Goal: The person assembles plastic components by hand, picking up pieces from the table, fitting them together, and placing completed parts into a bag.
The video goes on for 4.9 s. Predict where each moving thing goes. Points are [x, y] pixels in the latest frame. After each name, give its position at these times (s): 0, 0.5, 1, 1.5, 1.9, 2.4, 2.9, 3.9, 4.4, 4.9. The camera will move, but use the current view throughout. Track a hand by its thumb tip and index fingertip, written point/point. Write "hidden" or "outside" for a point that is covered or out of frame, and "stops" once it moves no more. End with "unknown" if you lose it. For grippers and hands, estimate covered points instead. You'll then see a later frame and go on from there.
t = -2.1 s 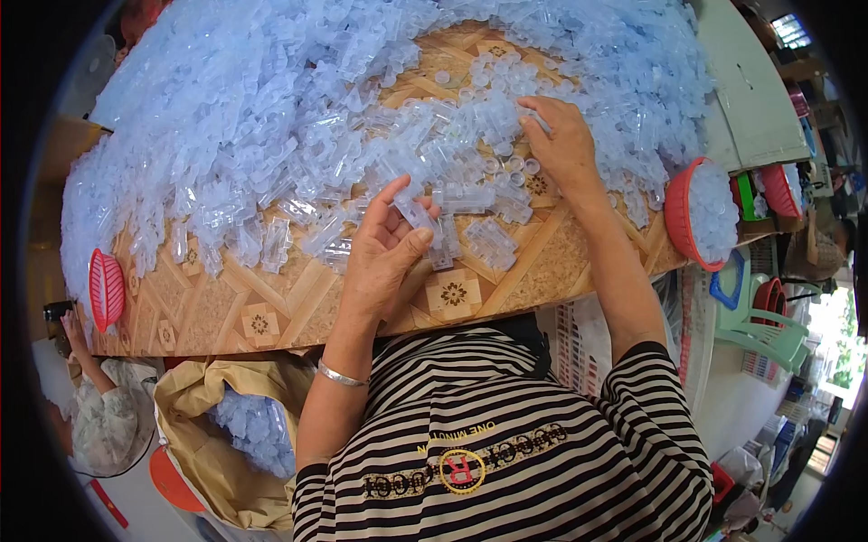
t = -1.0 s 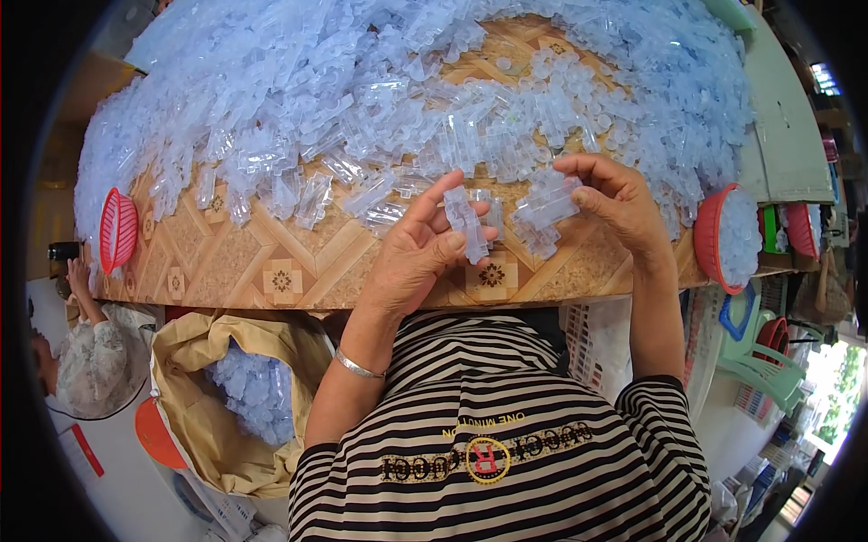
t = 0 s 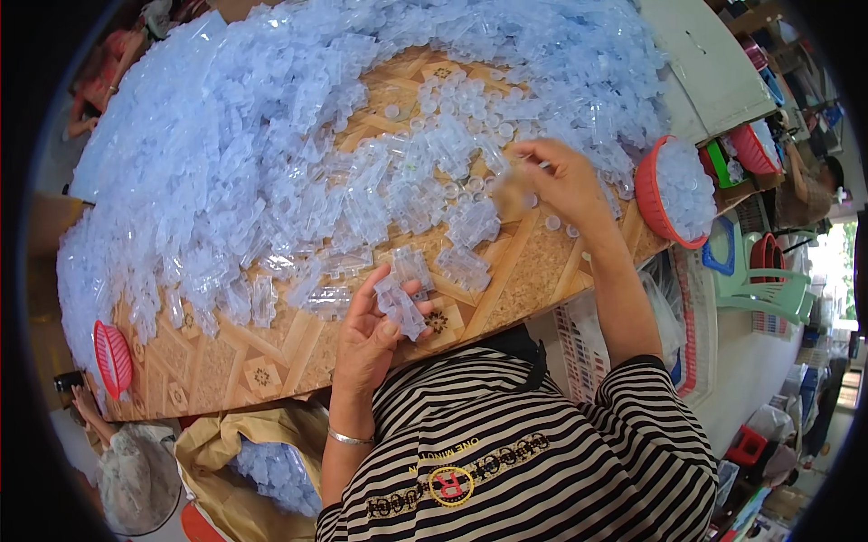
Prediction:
clear plastic housing half: [399, 306] [396, 305] [396, 305] [395, 309] [415, 308] [427, 307] [431, 319] [431, 308] [432, 318] [433, 316]
clear plastic housing half: hidden [562, 140] [544, 152] [531, 254] [522, 249] [510, 258] [445, 317] [440, 304] [436, 313] [436, 313]
left hand: [396, 323]/[385, 265] [393, 321]/[381, 263] [392, 322]/[379, 264] [392, 324]/[380, 265] [413, 326]/[400, 265] [422, 323]/[418, 261] [424, 332]/[424, 265] [454, 333]/[404, 265] [447, 336]/[418, 290] [443, 332]/[427, 300]
right hand: [523, 171]/[515, 152] [564, 154]/[571, 122] [558, 164]/[541, 121] [550, 236]/[532, 235] [526, 263]/[512, 220] [510, 295]/[508, 222] [463, 358]/[427, 288] [454, 350]/[433, 269] [457, 308]/[439, 273] [508, 191]/[499, 177]

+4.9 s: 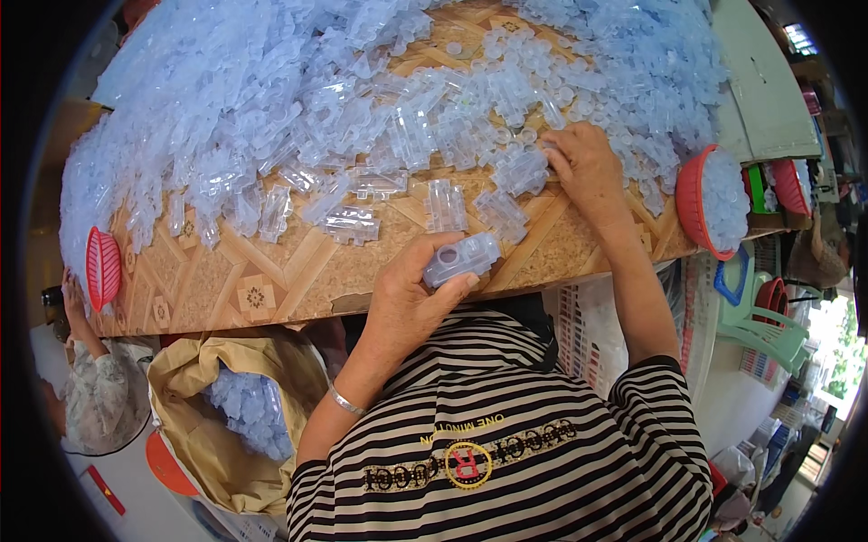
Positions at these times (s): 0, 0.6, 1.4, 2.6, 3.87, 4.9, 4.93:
clear plastic housing half: [461, 259] [468, 260] [486, 251] hidden hidden hidden hidden
clear plastic housing half: [465, 256] [470, 257] [489, 251] hidden hidden hidden hidden
clear plastic housing half: hidden hidden hidden [556, 115] [425, 243] [431, 234] [431, 235]
left hand: [468, 278]/[459, 240] [471, 279]/[467, 240] [466, 279]/[476, 232] [221, 332]/[211, 319] [406, 243]/[420, 192] [427, 248]/[416, 187] [425, 249]/[414, 188]
right hand: [557, 153]/[551, 137] [489, 275]/[486, 257] [473, 267]/[455, 230] [580, 128]/[576, 113] [547, 94]/[543, 79] [497, 249]/[511, 195] [504, 249]/[519, 196]

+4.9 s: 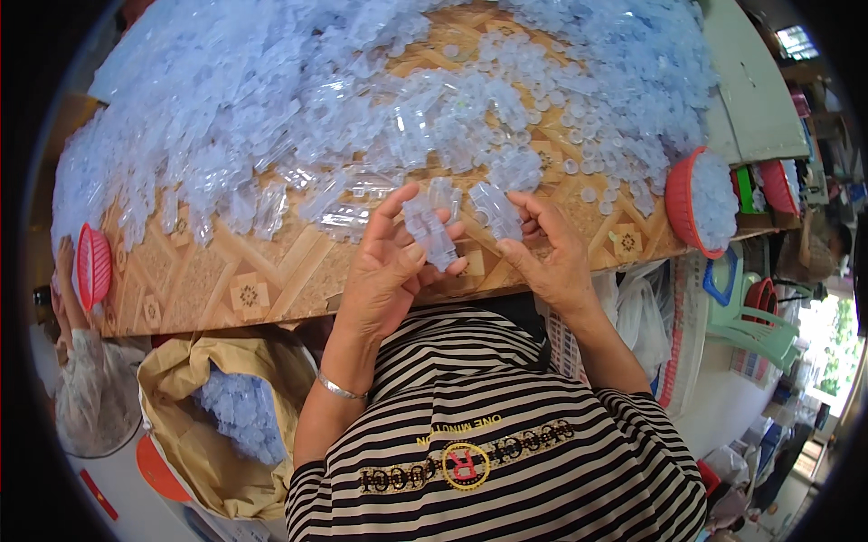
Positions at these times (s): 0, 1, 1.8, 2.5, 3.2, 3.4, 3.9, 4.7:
clear plastic housing half: [496, 213] [473, 187] stops
clear plastic housing half: [430, 232] [442, 237] [449, 239] [455, 242] [459, 285] [462, 290] [464, 284] [434, 245]
clear plastic housing half: hidden hidden [563, 129] [532, 169] [475, 286] [474, 291] [473, 284] [440, 244]
left hand: [425, 244]/[413, 186] [437, 250]/[429, 196] unknown
right hand: [501, 247]/[516, 195] [588, 100]/[591, 81] [577, 149]/[575, 122] [542, 198]/[547, 145] [494, 318]/[470, 278] [493, 324]/[473, 285] [497, 314]/[466, 269] [460, 283]/[427, 232]

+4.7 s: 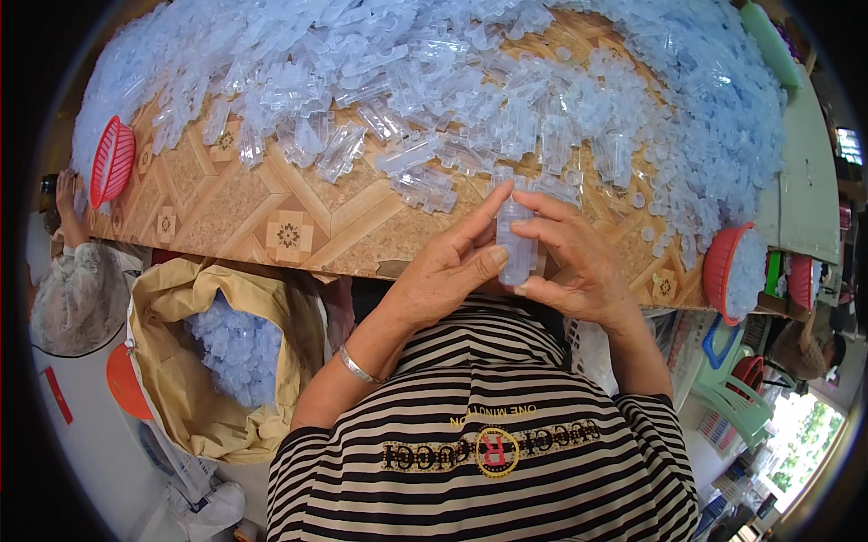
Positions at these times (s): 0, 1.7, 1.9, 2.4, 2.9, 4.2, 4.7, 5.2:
clear plastic housing half: [514, 241] [507, 233] [507, 235] [527, 236] [532, 240] [179, 288] [207, 315] [199, 324]
clear plastic housing half: [521, 243] [512, 231] [512, 234] [531, 234] [536, 239] [179, 288] [207, 315] [199, 324]
left hand: [515, 260]/[507, 185] [509, 253]/[506, 214] [508, 256]/[505, 215] [512, 263]/[519, 225] [509, 266]/[522, 229] [184, 292]/[171, 286] [211, 317]/[195, 310] [199, 332]/[184, 321]
right hand: [524, 285]/[517, 229] [526, 251]/[520, 227] [526, 256]/[524, 229] [526, 247]/[509, 204] [529, 253]/[506, 209] [675, 215]/[709, 205] [641, 138]/[659, 115] [609, 179]/[629, 149]

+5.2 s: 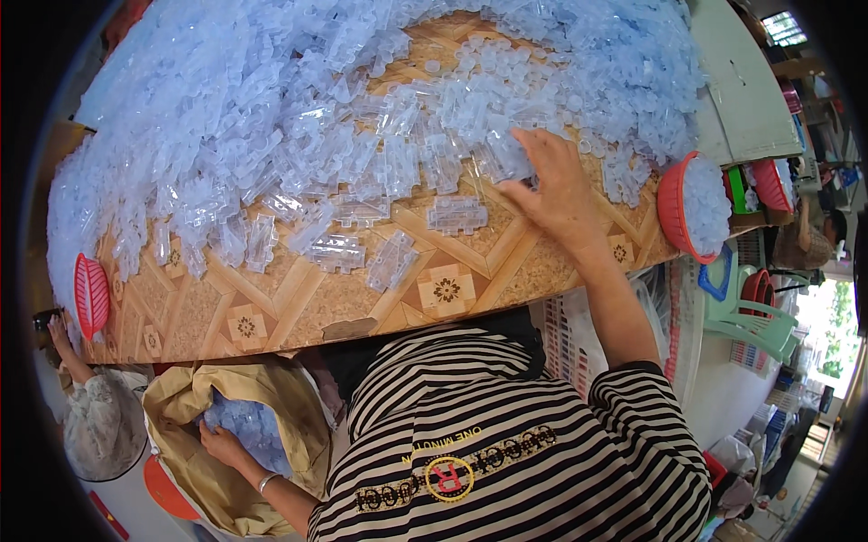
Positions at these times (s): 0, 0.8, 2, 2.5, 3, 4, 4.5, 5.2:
clear plastic housing half: [510, 156] [530, 143] [428, 200] [423, 194] [399, 207] [406, 230] stops
left hand: [213, 426]/[198, 419] [251, 410]/[226, 399] [401, 208]/[390, 160] [393, 206]/[381, 160] [388, 209]/[379, 173] [394, 239]/[388, 183] [394, 242]/[389, 189] [393, 248]/[390, 190]
right hand: [515, 174]/[524, 136] [539, 158]/[539, 140] [443, 238]/[430, 193] [440, 225]/[438, 168] [433, 240]/[407, 217] [484, 159]/[485, 97] [484, 167]/[507, 155] [504, 204]/[471, 143]

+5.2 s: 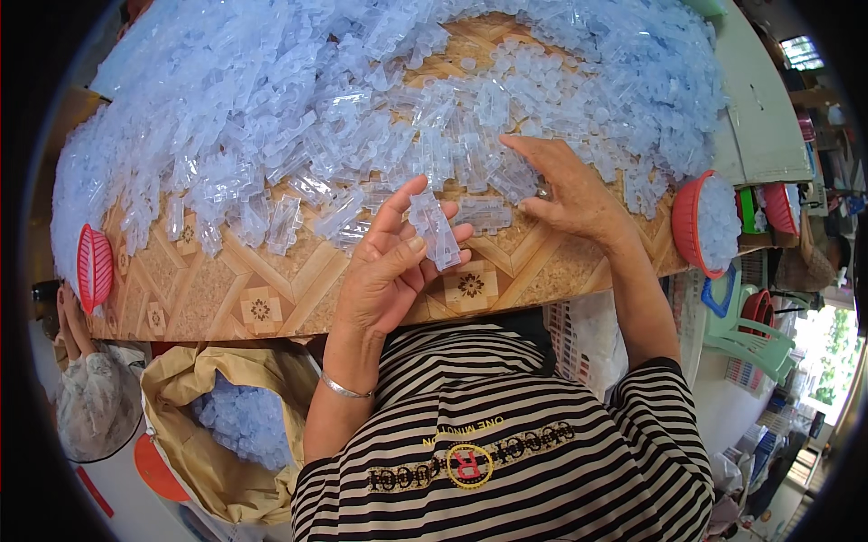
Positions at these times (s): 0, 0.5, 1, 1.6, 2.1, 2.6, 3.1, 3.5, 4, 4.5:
clear plastic housing half: [434, 229] [433, 229] [439, 233] [436, 237] [437, 243] [437, 250] [432, 238] [449, 267] [448, 265] [455, 254]
clear plastic housing half: [515, 176] [519, 180] [550, 205] [532, 210] stops
left hand: [427, 239]/[424, 181] [423, 237]/[422, 179] [427, 240]/[431, 183] [427, 248]/[427, 190] [424, 256]/[420, 195] [431, 260]/[426, 199] [435, 250]/[416, 206] [449, 282]/[437, 215] [456, 274]/[436, 215] [453, 265]/[445, 204]
right hand: [531, 205]/[505, 142] [530, 193]/[519, 159] [564, 196]/[553, 195] [591, 189]/[581, 173] [769, 426]/[674, 495] [778, 419]/[691, 483] [576, 422]/[531, 410] [339, 384]/[315, 356] [440, 380]/[429, 345] [628, 161]/[625, 154]

